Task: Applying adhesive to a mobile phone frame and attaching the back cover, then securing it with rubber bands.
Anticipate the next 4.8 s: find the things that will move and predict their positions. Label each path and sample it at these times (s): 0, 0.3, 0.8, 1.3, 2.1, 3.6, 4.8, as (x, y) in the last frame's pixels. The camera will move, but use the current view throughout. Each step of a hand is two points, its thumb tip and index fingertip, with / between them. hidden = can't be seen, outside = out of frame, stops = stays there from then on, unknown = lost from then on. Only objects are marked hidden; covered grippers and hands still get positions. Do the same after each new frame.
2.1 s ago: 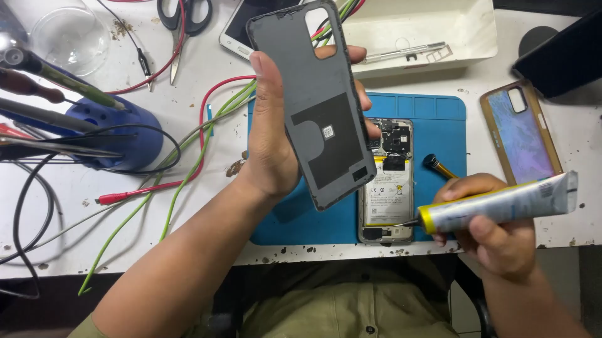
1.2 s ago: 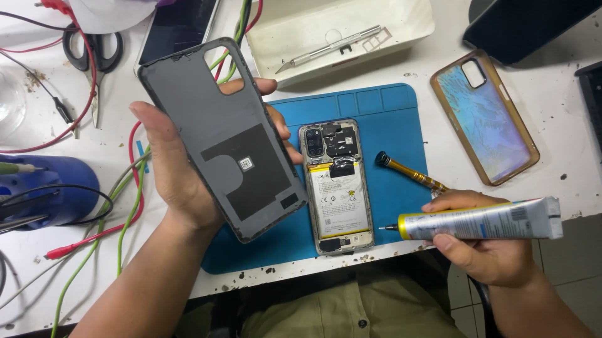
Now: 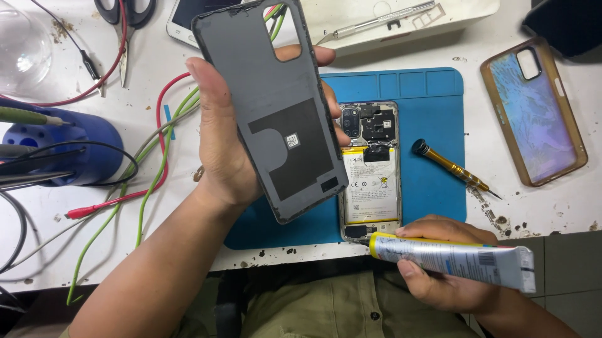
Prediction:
silver and yellow adhesive tube: (450, 260) (452, 258) (467, 256) (454, 254) (472, 252) (495, 245) (470, 246)
left hand: (189, 68)/(329, 58) (192, 68)/(322, 56) (193, 66)/(330, 56) (193, 68)/(331, 56) (193, 63)/(329, 53) (200, 64)/(328, 51) (200, 66)/(330, 51)
right hand: (403, 261)/(404, 229) (405, 260)/(404, 227) (418, 258)/(417, 227) (409, 258)/(407, 227) (423, 256)/(421, 226) (444, 251)/(442, 223) (418, 254)/(418, 222)

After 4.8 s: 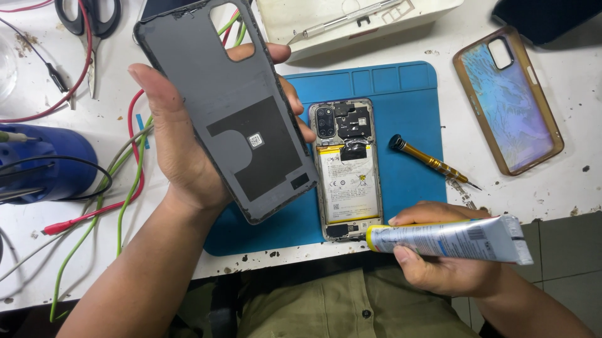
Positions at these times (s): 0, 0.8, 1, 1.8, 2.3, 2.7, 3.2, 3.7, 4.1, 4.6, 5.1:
dark grey phone back cover: (228, 109) (231, 106) (232, 106) (234, 105) (231, 106) (230, 106) (230, 108) (221, 106) (219, 100) (221, 90) (223, 91)
silver and yellow adhesive tube: (447, 240) (476, 236) (479, 234) (483, 225) (480, 217) (477, 198) (494, 171) (446, 54) (454, 63) (468, 66) (461, 81)
left hand: (134, 80)/(284, 55) (139, 77)/(284, 54) (142, 78)/(284, 54) (142, 78)/(284, 54) (138, 76)/(285, 51) (135, 76)/(285, 52) (133, 72)/(283, 53) (116, 68)/(275, 53) (122, 64)/(275, 51) (125, 53)/(276, 46) (126, 53)/(278, 46)
right hand: (398, 251)/(396, 219) (428, 246)/(424, 218) (430, 243)/(427, 217) (432, 235)/(431, 210) (425, 228)/(426, 205) (425, 214)/(427, 194) (441, 193)/(438, 173) (409, 70)/(392, 68) (422, 76)/(410, 64) (421, 84)/(418, 69) (409, 97)/(412, 76)

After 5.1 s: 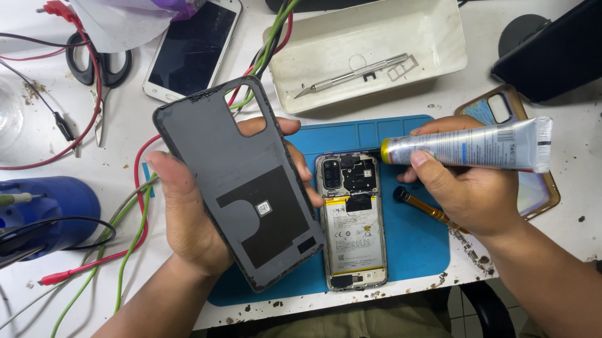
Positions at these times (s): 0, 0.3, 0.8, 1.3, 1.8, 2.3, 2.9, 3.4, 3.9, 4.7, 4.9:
silver and yellow adhesive tube: (465, 148) (472, 147) (478, 152) (480, 153) (477, 172) (477, 193) (480, 218) (482, 234) (483, 255) (487, 290) (487, 298)
left hand: (151, 163)/(293, 128) (152, 162)/(293, 128) (154, 163)/(292, 127) (152, 164)/(293, 127) (150, 168)/(294, 128) (154, 170)/(295, 131) (154, 173)/(297, 133) (157, 172)/(296, 130) (162, 172)/(294, 131) (168, 174)/(283, 135) (168, 173)/(294, 130)
right hand: (414, 158)/(417, 137) (421, 154)/(423, 137) (425, 159)/(428, 141) (425, 160)/(429, 143) (421, 173)/(429, 153) (421, 193)/(428, 169) (425, 212)/(433, 189) (427, 230)/(434, 205) (427, 247)/(436, 223) (431, 279)/(437, 256) (432, 289)/(435, 262)

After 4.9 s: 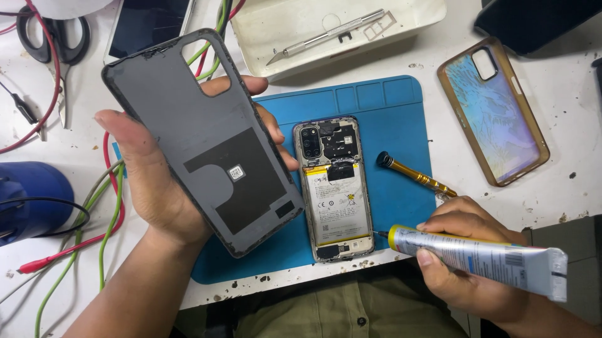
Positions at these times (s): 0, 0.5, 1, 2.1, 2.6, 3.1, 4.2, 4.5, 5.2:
dark grey phone back cover: (205, 142) (194, 141) (244, 177) (292, 219) (292, 216) (299, 211) (292, 213) stops
silver and yellow adhesive tube: (475, 257) (502, 235) (508, 200) (424, 171) (424, 181) (418, 197) (403, 236) (399, 244) (388, 269)
left hand: (104, 126)/(256, 86) (89, 127)/(234, 86) (141, 123)/(302, 111) (234, 160)/(349, 189) (237, 158)/(351, 188) (244, 153)/(345, 203) (235, 158)/(348, 163) (226, 158)/(350, 166) (222, 156)/(337, 155)
right hand: (420, 253)/(422, 226) (458, 244)/(454, 220) (462, 216)/(459, 175) (383, 171)/(386, 145) (385, 180)/(392, 154) (385, 195)/(389, 171) (372, 235)/(368, 205) (368, 243)/(362, 214) (358, 270)/(350, 238)

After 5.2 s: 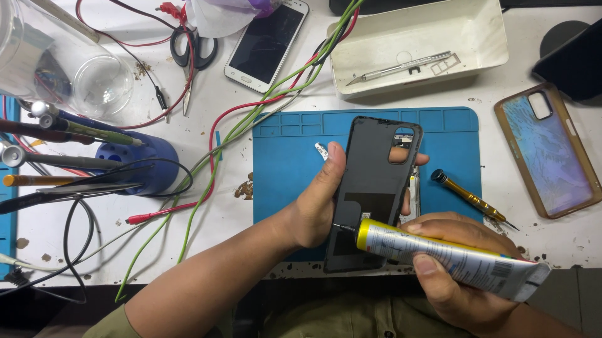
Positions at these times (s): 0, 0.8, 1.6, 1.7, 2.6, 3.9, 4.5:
silver and yellow adhesive tube: (450, 257) (439, 277) (435, 288) (436, 288) (454, 285) (491, 283) (496, 280)
right hand: (422, 255)/(414, 230) (413, 277)/(406, 249) (409, 291)/(401, 263) (409, 291)/(401, 262) (429, 289)/(420, 260) (461, 276)/(453, 260) (464, 280)/(459, 256)

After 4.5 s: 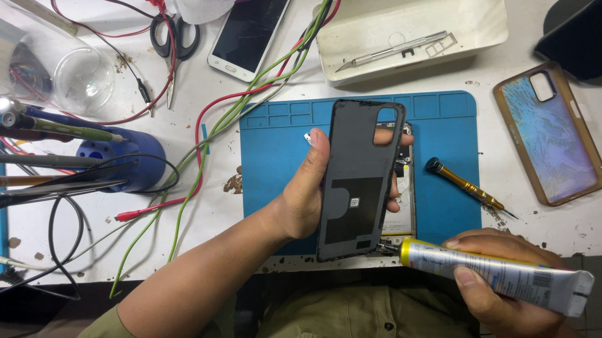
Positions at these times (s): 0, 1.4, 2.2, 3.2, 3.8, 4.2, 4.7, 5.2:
silver and yellow adhesive tube: (493, 271) (504, 263) (502, 259) (509, 227) (516, 212) (522, 192) (525, 180) (529, 165)
left hand: (314, 130)/(404, 136) (320, 131)/(412, 145) (325, 131)/(409, 147) (330, 132)/(409, 152) stops
right hand: (460, 271)/(454, 247) (472, 262)/(462, 236) (437, 258)/(440, 232) (448, 228)/(454, 204) (457, 212)/(466, 190) (466, 193)/(483, 171) (470, 177)/(486, 169) (477, 166)/(491, 150)

